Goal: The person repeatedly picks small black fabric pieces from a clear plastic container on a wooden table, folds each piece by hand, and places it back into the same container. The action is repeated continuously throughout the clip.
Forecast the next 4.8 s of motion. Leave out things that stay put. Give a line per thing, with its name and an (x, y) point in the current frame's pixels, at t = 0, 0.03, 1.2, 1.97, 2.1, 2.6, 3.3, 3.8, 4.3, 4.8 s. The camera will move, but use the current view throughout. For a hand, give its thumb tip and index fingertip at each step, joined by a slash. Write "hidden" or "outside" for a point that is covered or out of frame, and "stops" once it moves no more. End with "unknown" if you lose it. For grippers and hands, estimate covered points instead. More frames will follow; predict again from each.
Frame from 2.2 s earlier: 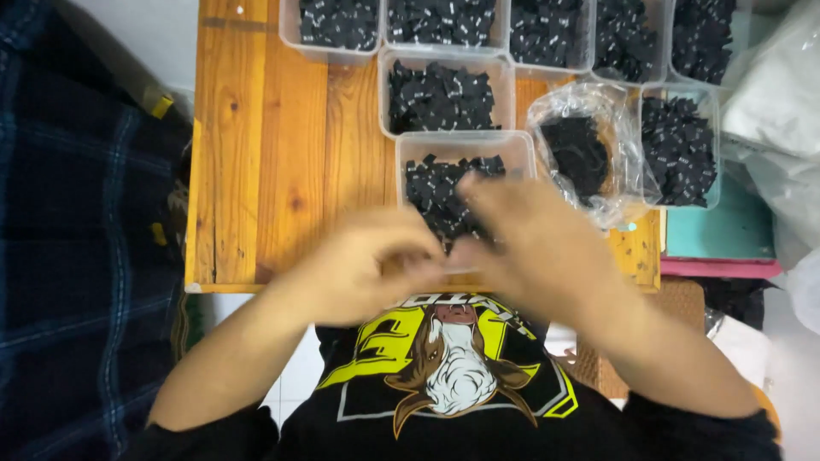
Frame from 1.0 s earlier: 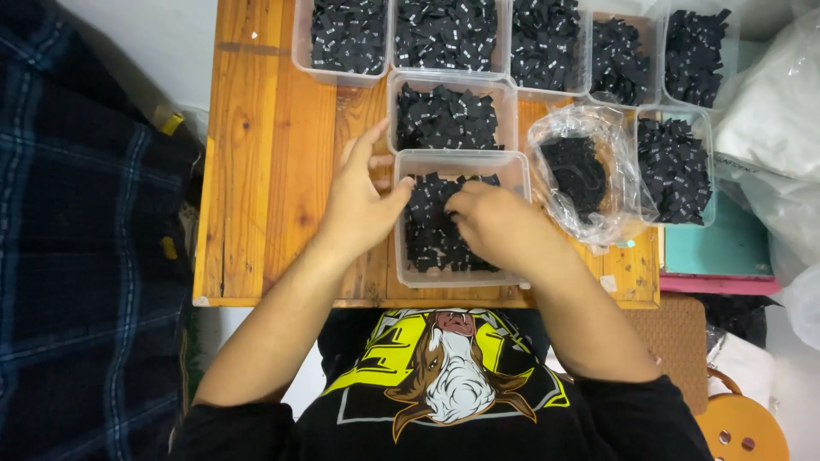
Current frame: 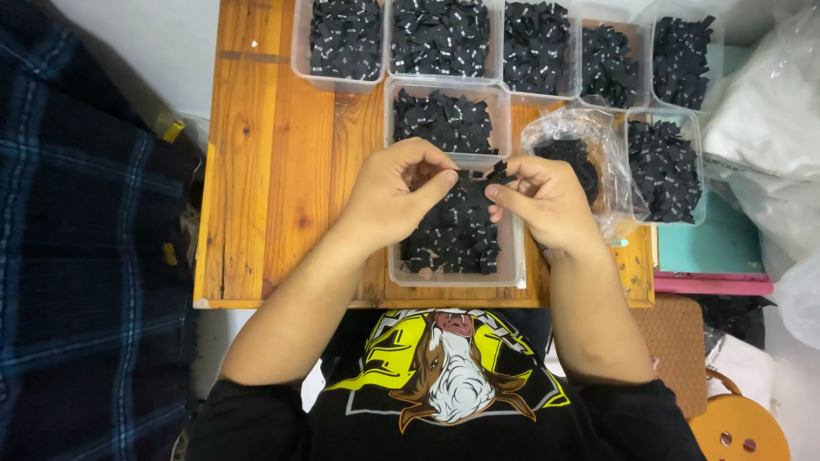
bunch of small black fabric labels: (498, 175) (498, 175) (475, 203) (464, 211) stops
small black fabric label: (461, 172) (461, 172) (451, 143) (468, 160) (469, 163) (460, 158) hidden hidden hidden hidden
left hand: (450, 175)/(458, 171) (449, 173)/(457, 169) (448, 141)/(452, 139) (455, 158)/(462, 155) (457, 161)/(464, 158) (454, 157)/(461, 150) (449, 152)/(455, 110) (433, 161)/(454, 107) (432, 152)/(454, 116) (441, 153)/(456, 113)
right hand: (490, 192)/(485, 178) (490, 191)/(485, 178) (462, 204)/(463, 194) (453, 214)/(454, 194) (451, 215)/(452, 195) (455, 215)/(457, 199) stops

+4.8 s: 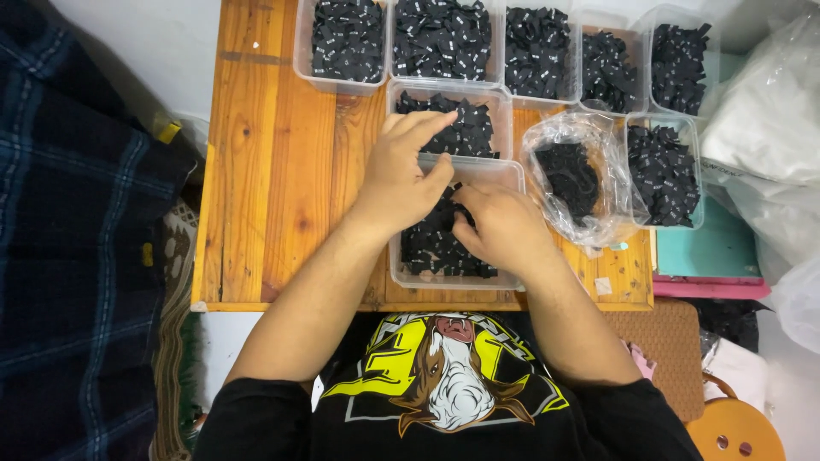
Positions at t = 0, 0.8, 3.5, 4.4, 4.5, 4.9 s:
left hand: (443, 156)/(458, 116) (457, 199)/(456, 196) (480, 181)/(486, 171) (472, 174)/(474, 165) (465, 168)/(466, 161) (441, 153)/(440, 147)

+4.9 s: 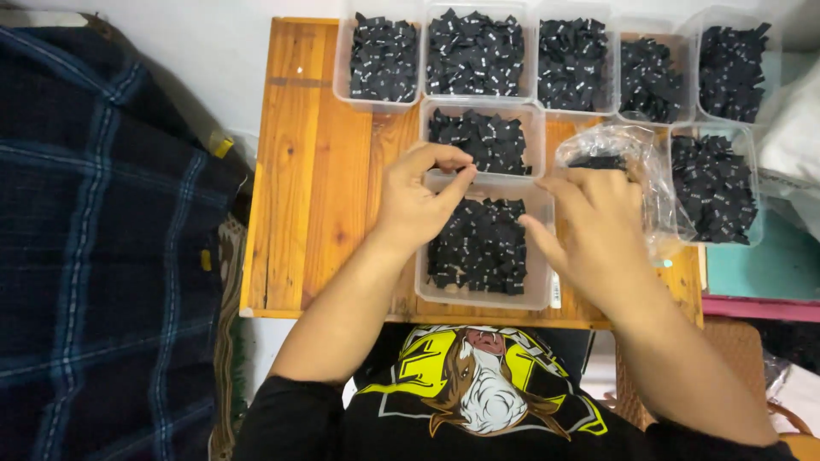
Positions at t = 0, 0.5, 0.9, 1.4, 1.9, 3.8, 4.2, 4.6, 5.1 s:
left hand: (471, 170)/(469, 164) (430, 149)/(429, 140) (439, 148)/(436, 138) (459, 152)/(451, 145) (459, 151)/(453, 147) (470, 133)/(472, 124) (448, 142)/(455, 139) (464, 180)/(473, 181) (467, 205)/(469, 201)
right hand: (530, 221)/(547, 181) (520, 197)/(524, 171) (514, 184)/(516, 177) (505, 209)/(502, 183) (568, 240)/(558, 209) unknown

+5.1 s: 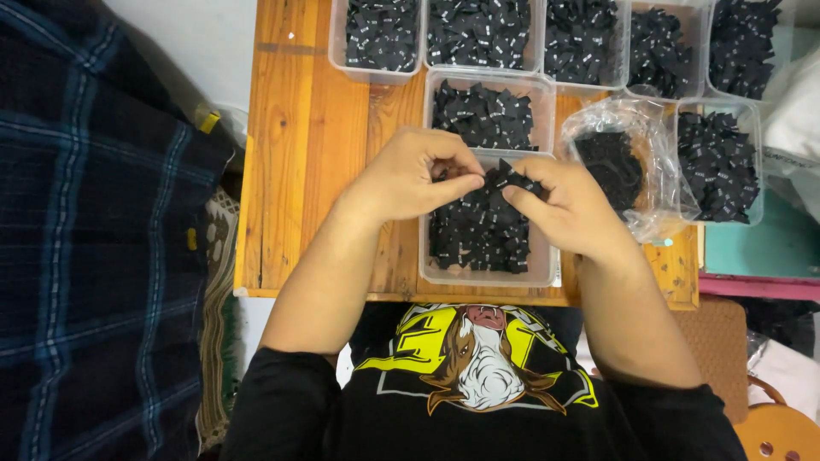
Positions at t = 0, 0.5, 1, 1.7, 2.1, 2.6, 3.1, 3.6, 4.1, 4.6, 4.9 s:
bunch of small black fabric labels: (512, 181) (525, 188) (534, 168) (532, 174) (525, 173) (518, 170) (510, 168) (518, 172) stops
left hand: (482, 180)/(484, 176) (468, 145)/(471, 140) (503, 184)/(498, 172) (506, 157)/(505, 159) (621, 157)/(619, 169) (597, 164)/(603, 168) (487, 174)/(493, 151) (482, 173)/(491, 159) (481, 128)/(485, 117) (489, 150)/(490, 158) (493, 158)/(484, 168)
right hand: (509, 187)/(505, 186) (515, 189)/(510, 198) (536, 165)/(528, 174) (524, 181)/(515, 179) (485, 230)/(487, 224) (484, 225)/(478, 215) (507, 177)/(501, 175) (516, 173)/(510, 180) (516, 177)/(511, 185) (520, 172)/(513, 180) (520, 169)/(512, 178)

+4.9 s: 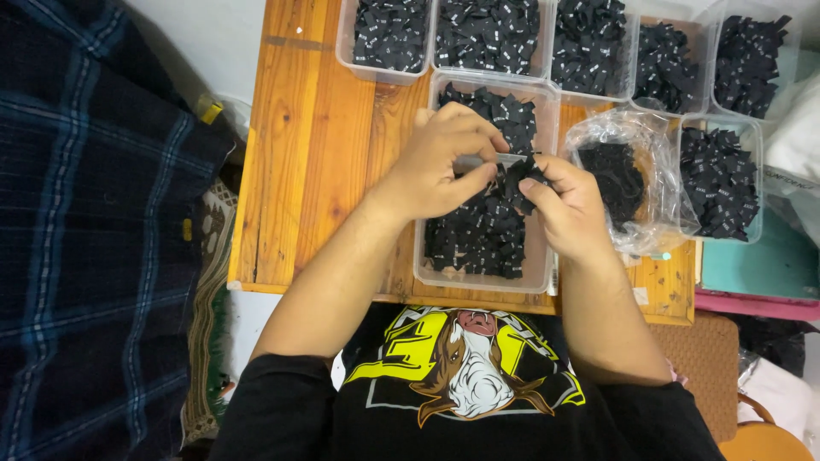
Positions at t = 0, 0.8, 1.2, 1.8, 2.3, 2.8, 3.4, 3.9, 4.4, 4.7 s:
bunch of small black fabric labels: (523, 179) (523, 176) (521, 172) (521, 170) (509, 200) hidden hidden hidden hidden hidden
left hand: (497, 165)/(488, 174) (490, 136)/(490, 138) (506, 171)/(496, 173) (497, 155)/(488, 157) (496, 159)/(483, 158) (495, 161)/(489, 149) (502, 164)/(495, 146) (492, 142)/(499, 134) (478, 132)/(484, 120) (478, 135)/(493, 129)
right hand: (523, 177)/(515, 186) (522, 173)/(514, 183) (518, 171)/(510, 182) (517, 172)/(510, 183) (496, 200)/(498, 206) (467, 230)/(466, 224) (497, 181)/(502, 178) (504, 179)/(504, 182) (467, 228)/(471, 199) (478, 232)/(478, 225)

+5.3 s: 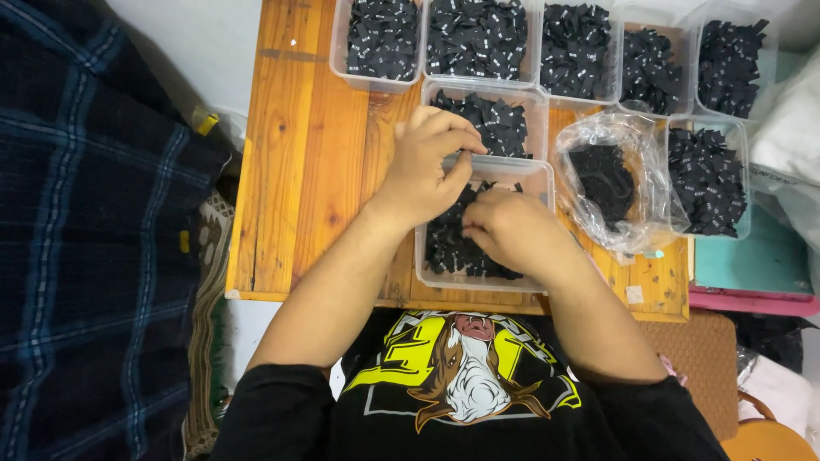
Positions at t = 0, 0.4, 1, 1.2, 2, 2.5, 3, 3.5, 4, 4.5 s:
bunch of small black fabric labels: hidden (490, 178) (505, 172) (503, 173) (496, 171) (490, 180) (488, 180) (494, 192) (495, 193) (497, 169)
small black fabric label: hidden hidden hidden hidden (487, 167) (474, 138) (469, 132) hidden hidden hidden
left hand: (467, 153)/(481, 157) (473, 158)/(482, 166) (474, 167)/(473, 174) (467, 150)/(468, 156) (490, 168)/(479, 169) (474, 142)/(475, 151) (468, 136)/(468, 141) (468, 131)/(460, 144) (467, 127)/(463, 130) (493, 173)/(481, 169)
right hand: (471, 235)/(469, 225) (489, 192)/(496, 188) (509, 176)/(510, 179) (503, 185)/(507, 184) (498, 182)/(504, 182) (491, 192)/(499, 189) (491, 192)/(498, 188) (486, 195)/(492, 190) (483, 199)/(492, 195) (497, 182)/(501, 184)

